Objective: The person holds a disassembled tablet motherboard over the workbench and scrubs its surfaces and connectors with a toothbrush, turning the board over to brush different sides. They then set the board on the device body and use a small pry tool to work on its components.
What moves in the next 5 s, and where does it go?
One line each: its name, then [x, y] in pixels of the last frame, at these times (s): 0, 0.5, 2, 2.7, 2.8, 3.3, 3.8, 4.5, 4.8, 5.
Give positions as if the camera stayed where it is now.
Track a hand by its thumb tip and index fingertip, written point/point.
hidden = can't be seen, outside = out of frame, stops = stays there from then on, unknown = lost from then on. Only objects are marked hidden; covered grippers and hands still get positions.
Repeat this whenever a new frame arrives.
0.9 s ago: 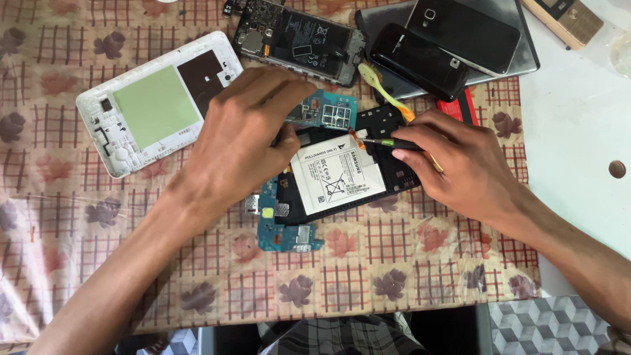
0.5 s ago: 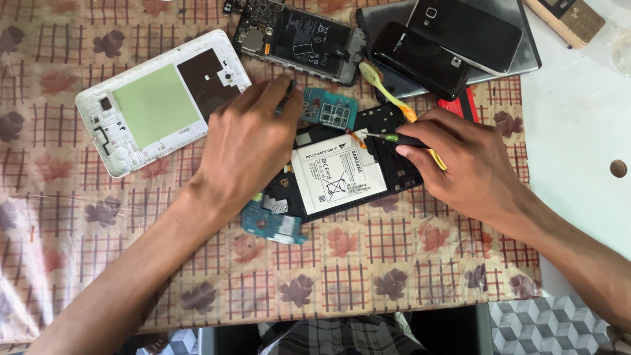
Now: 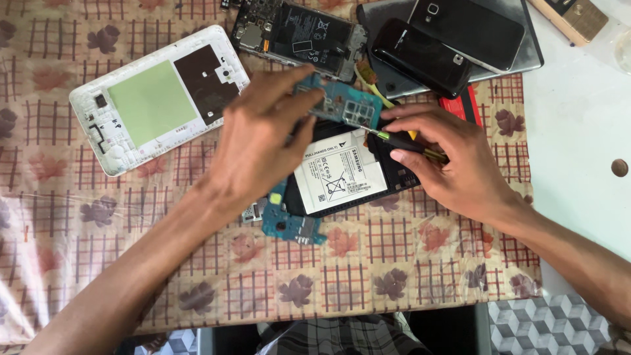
blue tablet motherboard: [288, 148] [284, 132] [312, 179] [302, 178] [301, 178] [300, 178] [304, 182] [305, 184] [303, 183] [301, 180]
black and green pry tool: [396, 141] [382, 183] [392, 166] [386, 167] [386, 167] [384, 158] [394, 150] [392, 157] stops
left hand: [303, 111]/[321, 95] [294, 96]/[303, 67] [372, 204]/[333, 121] [374, 200]/[333, 119] [369, 193]/[335, 117] [368, 198]/[341, 120] [373, 206]/[348, 128] [376, 212]/[352, 130] [369, 218]/[346, 132] [371, 218]/[347, 131]
right hand: [395, 153]/[390, 131] [388, 188]/[376, 181] [430, 188]/[403, 159] [417, 192]/[391, 156] [418, 190]/[392, 156] [401, 167]/[396, 166] [435, 151]/[400, 153] [400, 159]/[396, 156] [398, 162]/[405, 155] [414, 163]/[407, 158]

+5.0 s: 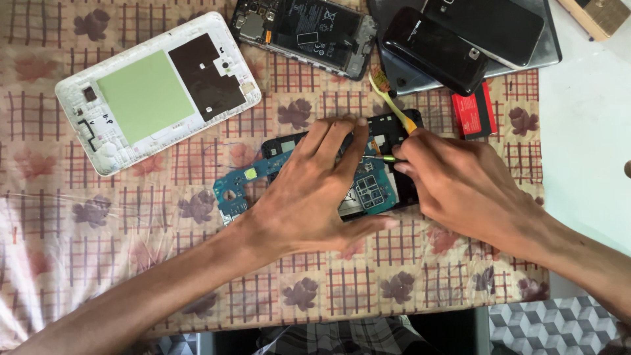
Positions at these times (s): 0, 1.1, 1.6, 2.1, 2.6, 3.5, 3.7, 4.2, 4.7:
black and green pry tool: [399, 160] [399, 170] [400, 182] [404, 173] [405, 178] stops
left hand: [379, 220]/[356, 130] [368, 213]/[358, 126] stops
right hand: [423, 162]/[416, 157] [402, 175]/[408, 177] [415, 178]/[411, 181] [420, 181]/[411, 174] [412, 191]/[413, 182] [424, 191]/[415, 185] [430, 189]/[416, 185] [411, 180]/[407, 180] [402, 180]/[404, 189]

